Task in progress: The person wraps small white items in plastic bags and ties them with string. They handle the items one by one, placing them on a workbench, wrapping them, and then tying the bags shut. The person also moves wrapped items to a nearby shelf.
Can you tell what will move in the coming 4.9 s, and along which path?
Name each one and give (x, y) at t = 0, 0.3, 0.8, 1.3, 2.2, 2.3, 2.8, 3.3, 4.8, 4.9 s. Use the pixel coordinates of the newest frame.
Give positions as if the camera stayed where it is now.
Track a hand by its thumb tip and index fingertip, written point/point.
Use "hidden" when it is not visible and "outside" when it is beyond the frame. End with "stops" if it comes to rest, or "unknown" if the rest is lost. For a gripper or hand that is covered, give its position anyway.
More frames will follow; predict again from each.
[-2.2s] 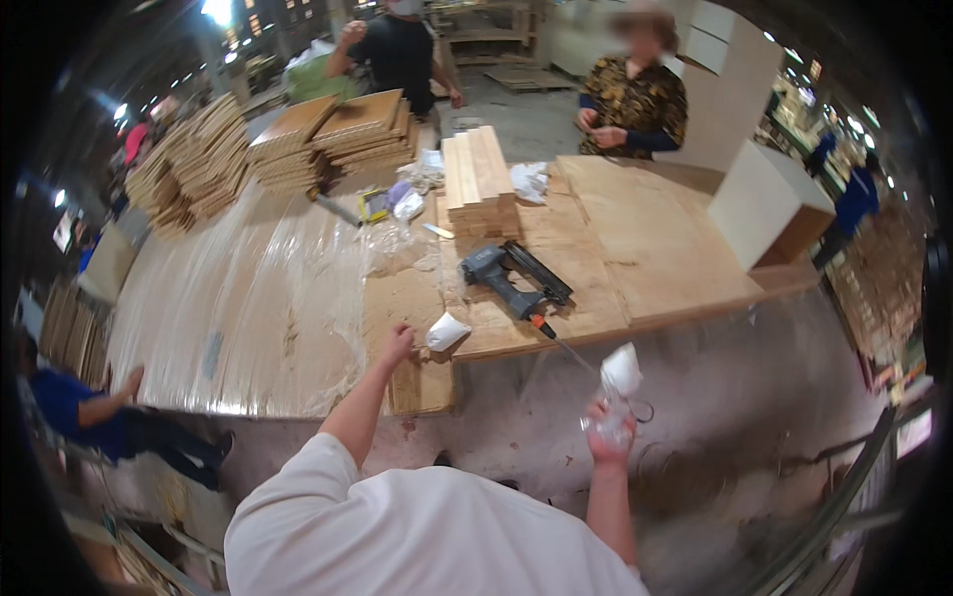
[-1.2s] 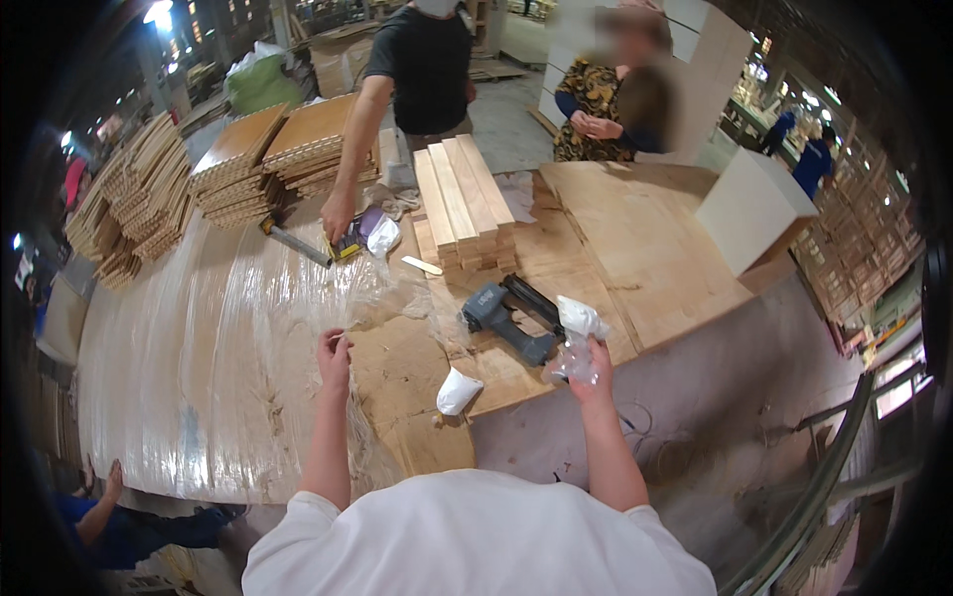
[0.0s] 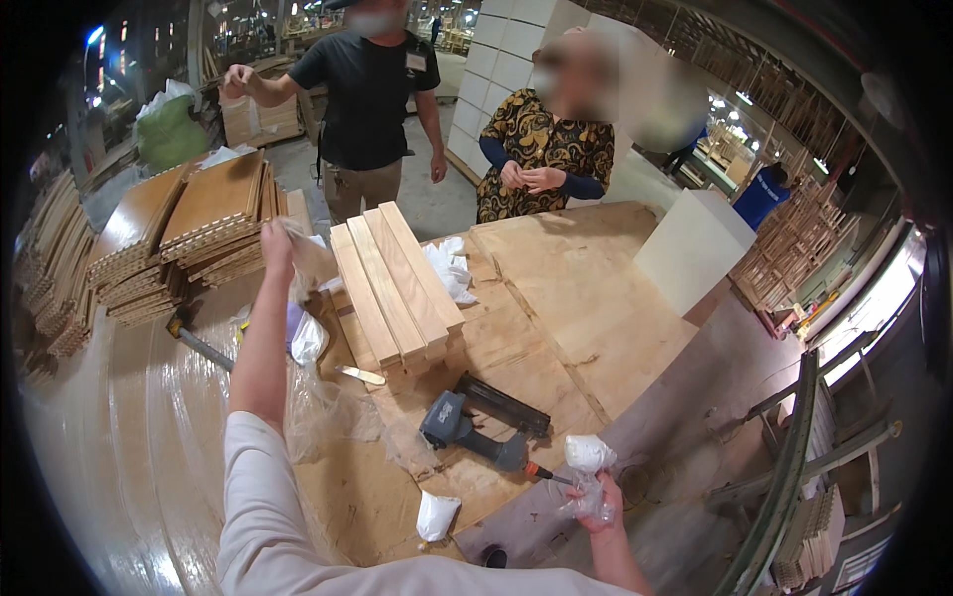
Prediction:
plastic bag of white paste with loose neck: (588, 453) (583, 451) (572, 463) (497, 514) (415, 548) (399, 550) (361, 549) stops
empty clear plastic bag: (585, 499) (583, 494) (579, 497) (528, 534) (458, 569) (445, 567) (430, 582) (464, 570) (502, 565) (497, 570)
off-white cloth rag: (310, 259) (299, 273) (320, 507) (350, 535) (357, 558) stops
left hand: (277, 215)/(285, 218) (224, 136)/(226, 145) (238, 511)/(195, 485) (388, 568)/(370, 559) (366, 586)/(352, 570) (363, 581)/(345, 562) (346, 576)/(327, 555) outside/(351, 586) (493, 576)/(467, 566) (499, 575)/(478, 568)
right hand: (602, 469)/(599, 455) (595, 457)/(586, 445) (585, 460)/(567, 451) (514, 501)/(504, 504) (447, 536)/(432, 539) (430, 538)/(415, 541) (403, 555)/(394, 561) (465, 545)/(446, 547) (515, 550)/(510, 550) (513, 554)/(508, 554)

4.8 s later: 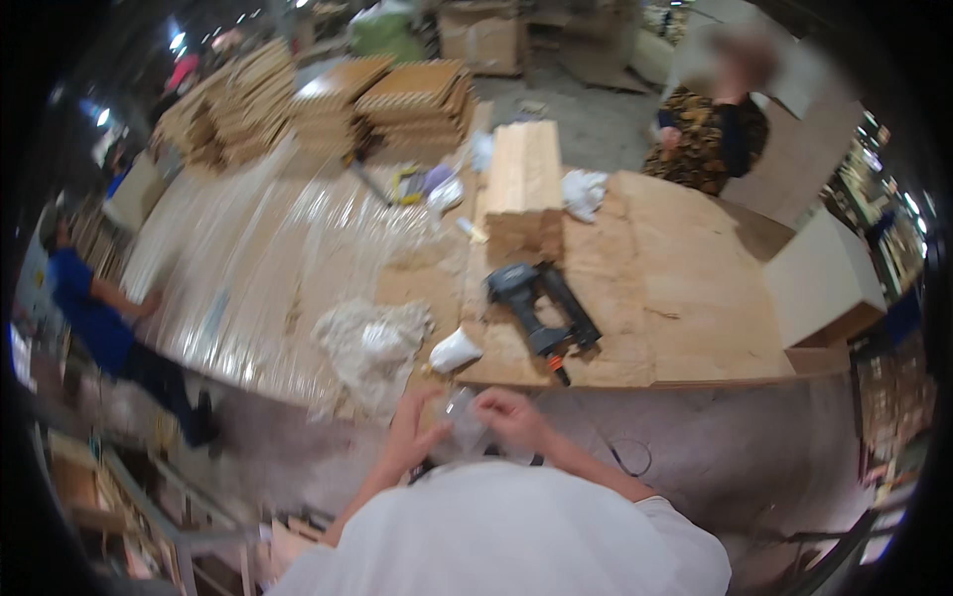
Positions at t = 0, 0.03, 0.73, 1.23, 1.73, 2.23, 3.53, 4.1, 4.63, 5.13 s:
empty clear plastic bag: (459, 419) (452, 419) (429, 462) (409, 507) (403, 493) (461, 486) (502, 423) (515, 419) (486, 434) (457, 448)
left hand: (445, 424)/(433, 399) (450, 426)/(440, 409) (438, 478)/(429, 465) (423, 517)/(406, 505) (386, 501)/(377, 494) (419, 489)/(437, 491) (488, 415)/(500, 413) (499, 440)/(496, 412) (494, 451)/(502, 434) (434, 442)/(442, 422)
right hand: (478, 410)/(475, 409) (474, 412)/(471, 411) (450, 450)/(448, 444) (415, 510)/(414, 507) (437, 509)/(432, 503) (481, 477)/(478, 489) (533, 398)/(522, 408) (531, 411)/(523, 395) (525, 459)/(509, 445) (540, 405)/(533, 402)

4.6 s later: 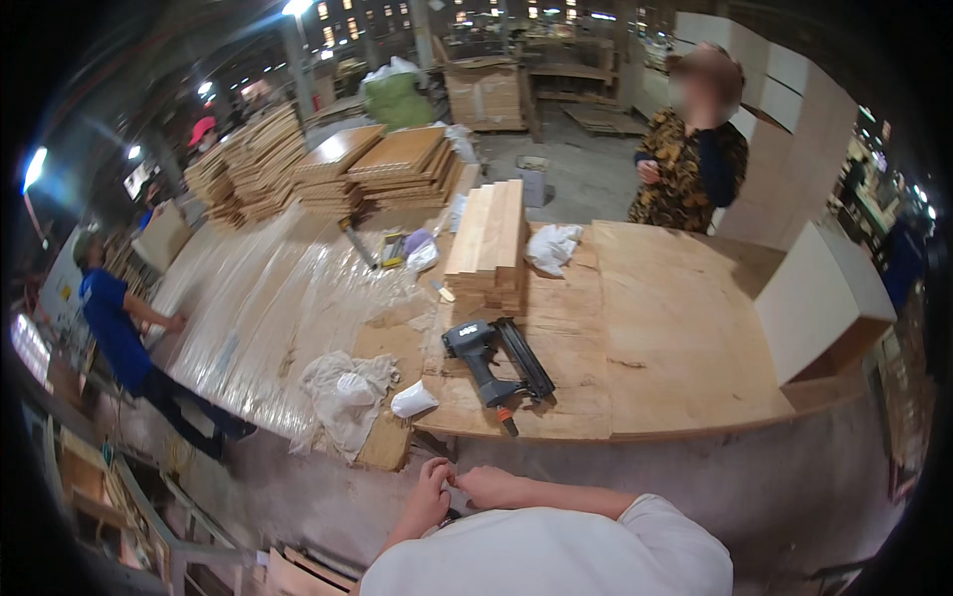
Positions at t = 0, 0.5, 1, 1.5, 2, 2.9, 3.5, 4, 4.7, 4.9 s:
plastic bag of white paste with loose neck: (354, 389) (354, 389) (354, 389) (354, 389) (348, 388) (352, 388) (338, 395) (340, 403) (333, 396) (332, 388)
empty clear plastic bag: (441, 477) (413, 486) (393, 330) (428, 326) stops
small clear plastic scrap: hidden hidden hidden hidden hidden (372, 360) (404, 384) (440, 441) (476, 454) (473, 443)
left hand: (443, 492)/(450, 477) (388, 476)/(397, 460) (386, 361)/(373, 334) (336, 406)/(331, 395) (334, 405)/(329, 400) (352, 406)/(348, 395) (322, 404)/(319, 403) (318, 418)/(315, 416) (322, 412)/(320, 408) (323, 399)/(320, 397)
right hand: (473, 503)/(461, 489) (486, 453)/(482, 450) (473, 452)/(470, 447) (440, 434)/(441, 433) (361, 401)/(360, 392) (376, 351)/(379, 355) (409, 378)/(412, 382) (435, 426)/(451, 435) (478, 450)/(491, 448) (469, 440)/(482, 442)

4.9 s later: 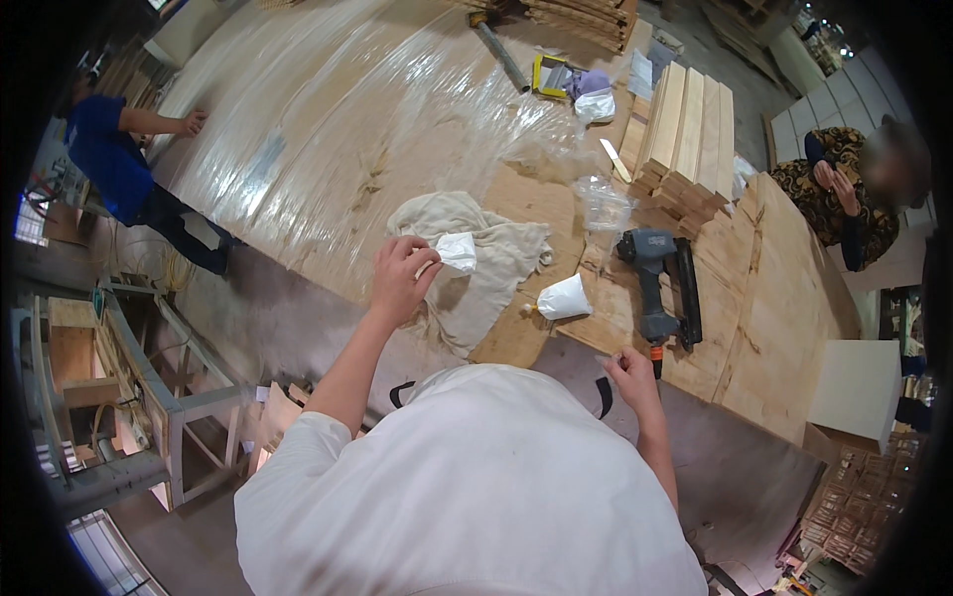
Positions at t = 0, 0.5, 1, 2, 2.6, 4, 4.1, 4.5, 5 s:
plastic bag of white paste with loose neck: (456, 252) (472, 277) (472, 279) (481, 273) (481, 273) (483, 268) (484, 268) (487, 273) (487, 263)
small clear plastic scrap: (608, 365) (600, 371) hidden hidden hidden hidden hidden hidden (554, 257)
left hand: (439, 266)/(435, 262) (448, 257)/(443, 250) (448, 267)/(443, 261) (432, 257)/(431, 258) (427, 262)/(426, 260) (422, 274)/(419, 271) (422, 273)/(419, 270) (415, 267)/(414, 267) (404, 258)/(393, 243)
right hand: (607, 362)/(616, 366) (605, 351)/(610, 364) (536, 297)/(541, 291) (503, 261)/(503, 264) (506, 257)/(508, 260) (510, 248)/(516, 244) (512, 245)/(516, 241) (520, 244)/(519, 247) (558, 248)/(567, 236)

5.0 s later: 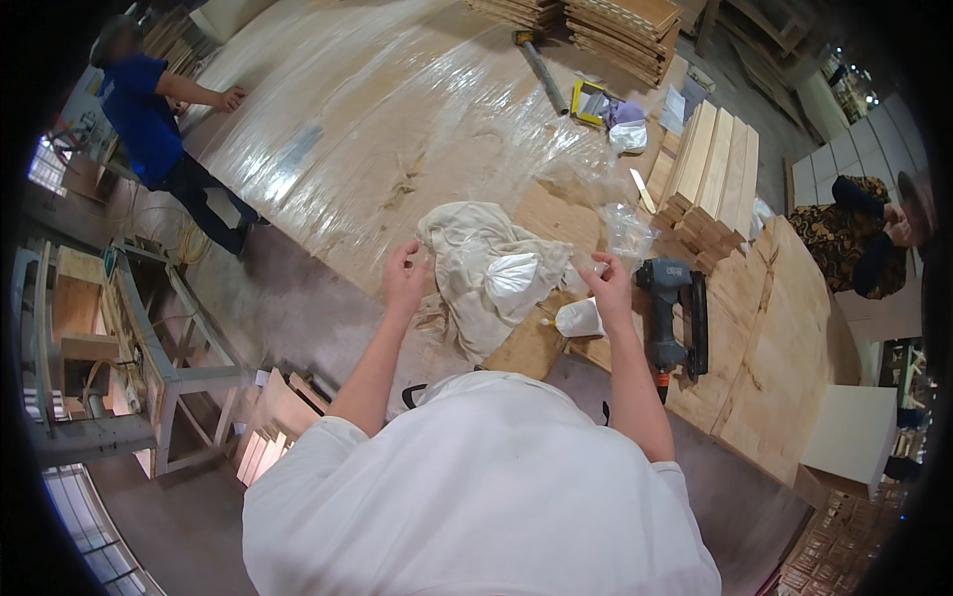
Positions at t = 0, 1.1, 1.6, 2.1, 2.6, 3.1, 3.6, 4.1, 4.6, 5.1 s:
small clear plastic scrap: (578, 276) (585, 279) (666, 316) (728, 350) (739, 331) stops
flat knife with pale handle: (642, 191) (642, 191) (642, 191) (642, 191) (642, 191) (630, 176) (628, 174) (711, 282) (655, 264) (650, 276)
left hand: (432, 260)/(423, 244) (456, 307)/(452, 301) (452, 304)/(447, 303) (454, 312)/(450, 306) (457, 312)/(454, 305) (451, 320)/(445, 307) (541, 265)/(537, 253) (471, 278)/(458, 280) (499, 273)/(484, 272) (508, 256)/(499, 255)
right hand: (582, 269)/(590, 258) (599, 283)/(600, 286) (677, 327)/(676, 327) (731, 360)/(731, 359) (663, 218)/(662, 209) (632, 192)/(632, 190) (643, 180)/(643, 178) (705, 298)/(703, 291) (656, 282)/(652, 278) (648, 286)/(642, 287)

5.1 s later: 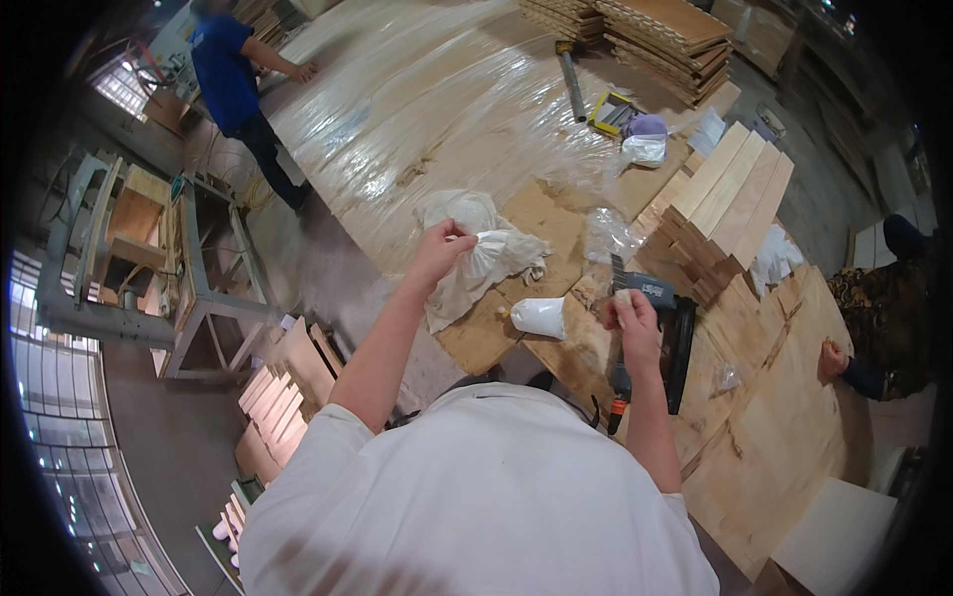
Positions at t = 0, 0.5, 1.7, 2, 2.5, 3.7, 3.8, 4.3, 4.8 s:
plastic bag of white paste with loose neck: (485, 253) (477, 258) (448, 260) (451, 255) (445, 254) (387, 236) (383, 237) (414, 312) (411, 332)
flat knife with pale handle: (619, 286) (525, 241) (482, 269) (470, 269) (479, 263) (512, 245) (532, 228) (578, 265) (588, 338)
left hand: (474, 239)/(469, 238) (456, 244)/(453, 245) (431, 240)/(426, 243) (436, 237)/(430, 239) (417, 246)/(413, 250) (376, 216)/(373, 207) (372, 227)/(368, 218) (399, 306)/(402, 289) (386, 329)/(391, 314)
right hand: (615, 296)/(609, 296) (522, 254)/(533, 240) (473, 273)/(482, 270) (464, 276)/(474, 275) (475, 266)/(480, 269) (508, 247)/(514, 238) (520, 232)/(520, 230) (581, 280)/(573, 274) (584, 354)/(587, 347)

